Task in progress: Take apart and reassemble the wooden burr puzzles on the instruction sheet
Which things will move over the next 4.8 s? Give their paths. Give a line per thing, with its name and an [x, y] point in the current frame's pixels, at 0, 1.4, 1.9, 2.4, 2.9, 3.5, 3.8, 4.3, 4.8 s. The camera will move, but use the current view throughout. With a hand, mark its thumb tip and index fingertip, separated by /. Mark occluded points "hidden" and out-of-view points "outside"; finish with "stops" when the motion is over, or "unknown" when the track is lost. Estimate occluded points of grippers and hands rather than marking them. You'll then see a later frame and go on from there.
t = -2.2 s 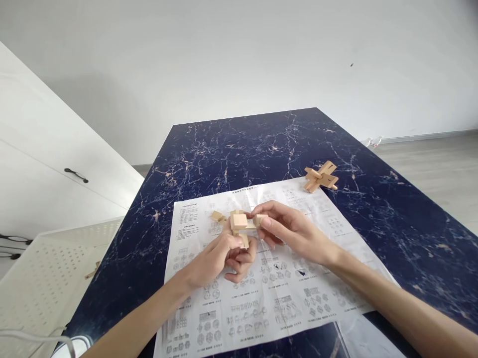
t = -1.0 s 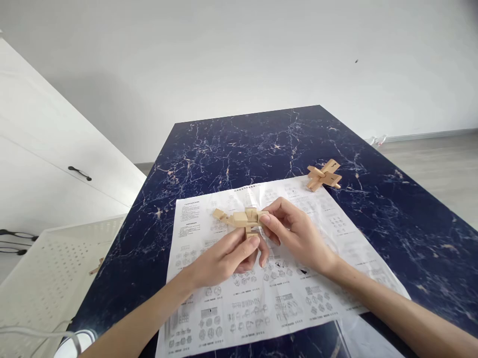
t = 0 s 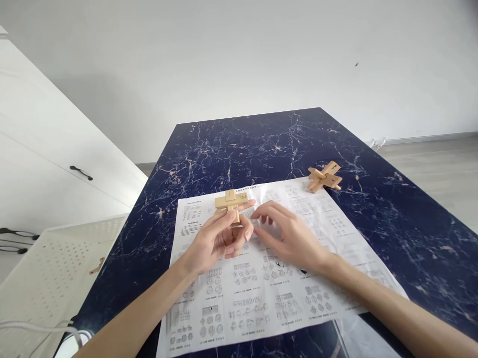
small pale wooden burr puzzle: [233, 204] [225, 202] [237, 211] [234, 207] [235, 205] [236, 204] [244, 210] [246, 212] [249, 217]
notched pale wooden bar: hidden [253, 207] [243, 232] [256, 230] [250, 230] [257, 213] [256, 216] [256, 216] hidden
left hand: [237, 208]/[259, 203] [218, 189]/[231, 208] [229, 199]/[243, 213] [231, 197]/[239, 210] [231, 197]/[242, 207] [233, 198]/[242, 203] [240, 205]/[243, 212] [246, 209]/[238, 218] [259, 241]/[246, 195]
right hand: [254, 226]/[251, 222] [260, 213]/[258, 208] [254, 224]/[251, 219] [259, 214]/[257, 214] [241, 255]/[245, 217] [255, 224]/[255, 207] [258, 217]/[255, 205] stops

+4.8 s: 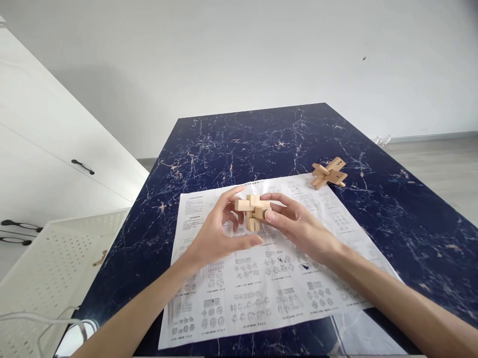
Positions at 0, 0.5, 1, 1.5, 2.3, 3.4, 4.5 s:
small pale wooden burr puzzle: [252, 211] [251, 215] [251, 217] [253, 219] [252, 224] [308, 179] [308, 179]
left hand: [262, 235]/[249, 190] [262, 237]/[257, 200] [263, 236]/[255, 201] [264, 243]/[257, 205] [264, 252]/[259, 206] [248, 208]/[246, 201] [207, 187]/[207, 191]
right hand: [264, 213]/[259, 201] [265, 215]/[258, 207] [263, 216]/[258, 205] [257, 225]/[254, 207] [261, 214]/[272, 236] [281, 186]/[277, 197] [254, 216]/[262, 232]

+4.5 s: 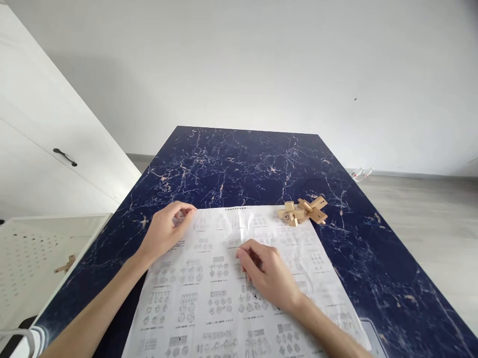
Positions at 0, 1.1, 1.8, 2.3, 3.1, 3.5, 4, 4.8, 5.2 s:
large flat-plank wooden burr puzzle: [312, 210] [312, 210] [312, 210] [312, 210] [312, 210] [319, 214] [307, 210] [235, 260] [235, 260]
left hand: [196, 212]/[196, 214] [182, 213]/[180, 203] [223, 259]/[225, 229] [229, 264]/[233, 236] [229, 259]/[234, 240] [229, 259]/[234, 243] [231, 261]/[233, 235] [244, 302]/[240, 233] [244, 299]/[240, 235]
right hand: [238, 251]/[244, 268] [248, 246]/[251, 260] [251, 243]/[253, 255] [258, 240]/[258, 254] [306, 239]/[300, 248] [325, 218]/[324, 242] [325, 222]/[318, 246] [251, 257]/[256, 287] [250, 254]/[255, 281]

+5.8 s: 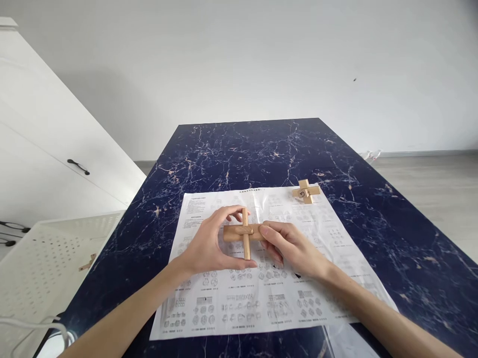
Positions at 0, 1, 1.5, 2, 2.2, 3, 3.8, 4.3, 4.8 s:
large flat-plank wooden burr puzzle: [246, 233] [250, 245] [251, 245] [250, 241] [248, 239] [243, 224] [244, 228] [242, 223] [246, 238]
left hand: [258, 270]/[248, 210] [258, 287]/[255, 219] [255, 289]/[256, 220] [254, 287]/[255, 216] [255, 284]/[254, 216] [241, 245]/[250, 205] [250, 253]/[252, 218] [253, 253]/[246, 207] [260, 271]/[253, 210]
right hand: [258, 224]/[267, 251] [256, 238]/[270, 266] [257, 243]/[276, 267] [257, 239]/[278, 264] [256, 234]/[274, 260] [250, 242]/[255, 244] [257, 235]/[255, 239] [258, 226]/[259, 224] [256, 228]/[271, 255]

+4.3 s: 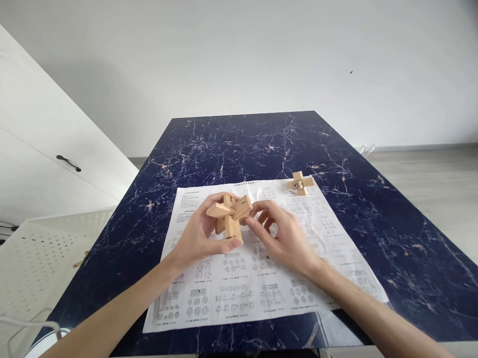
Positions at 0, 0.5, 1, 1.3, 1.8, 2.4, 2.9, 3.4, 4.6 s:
large flat-plank wooden burr puzzle: [231, 214] [236, 227] [236, 228] [235, 227] [242, 211] [241, 220] [236, 222] [237, 221] [237, 229]
left hand: [243, 244]/[237, 199] [251, 262]/[244, 202] [251, 263]/[245, 202] [250, 264]/[243, 201] [237, 224]/[247, 220] [227, 214]/[236, 215] [243, 246]/[243, 213] [242, 244]/[240, 212] [241, 264]/[242, 209]
right hand: [249, 218]/[250, 217] [247, 219]/[261, 246] [247, 219]/[257, 244] [246, 219]/[257, 245] [252, 210]/[250, 227] [250, 219]/[262, 242] [248, 222]/[252, 244] [250, 223]/[257, 245] [247, 232]/[258, 252]

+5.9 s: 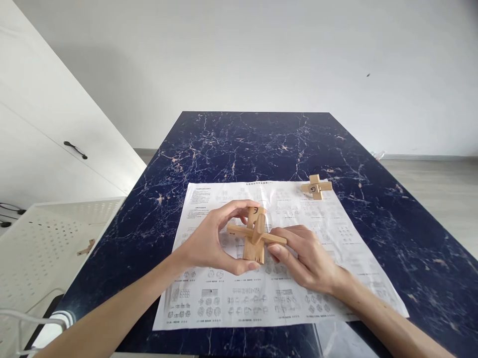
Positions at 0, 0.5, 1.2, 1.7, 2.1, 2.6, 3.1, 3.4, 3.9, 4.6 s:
large flat-plank wooden burr puzzle: [255, 235] [259, 233] [244, 214] [250, 221] [254, 223] [250, 217] stops
flat notched wooden plank: hidden hidden [279, 207] [273, 217] stops
flat slotted wooden plank: hidden hidden [245, 217] [251, 223] [254, 226] [252, 228] stops
left hand: [257, 272]/[264, 208] [260, 258]/[266, 204] [252, 240]/[243, 185] [256, 248]/[250, 193] [258, 251]/[255, 198] [254, 242]/[252, 194] [252, 234]/[249, 191] stops
right hand: [270, 246]/[279, 264] [282, 245]/[256, 205] [268, 220]/[282, 186] [270, 227]/[264, 209] [270, 227]/[261, 226] [270, 232]/[258, 230] [267, 234]/[258, 233] [267, 237]/[257, 234] stops

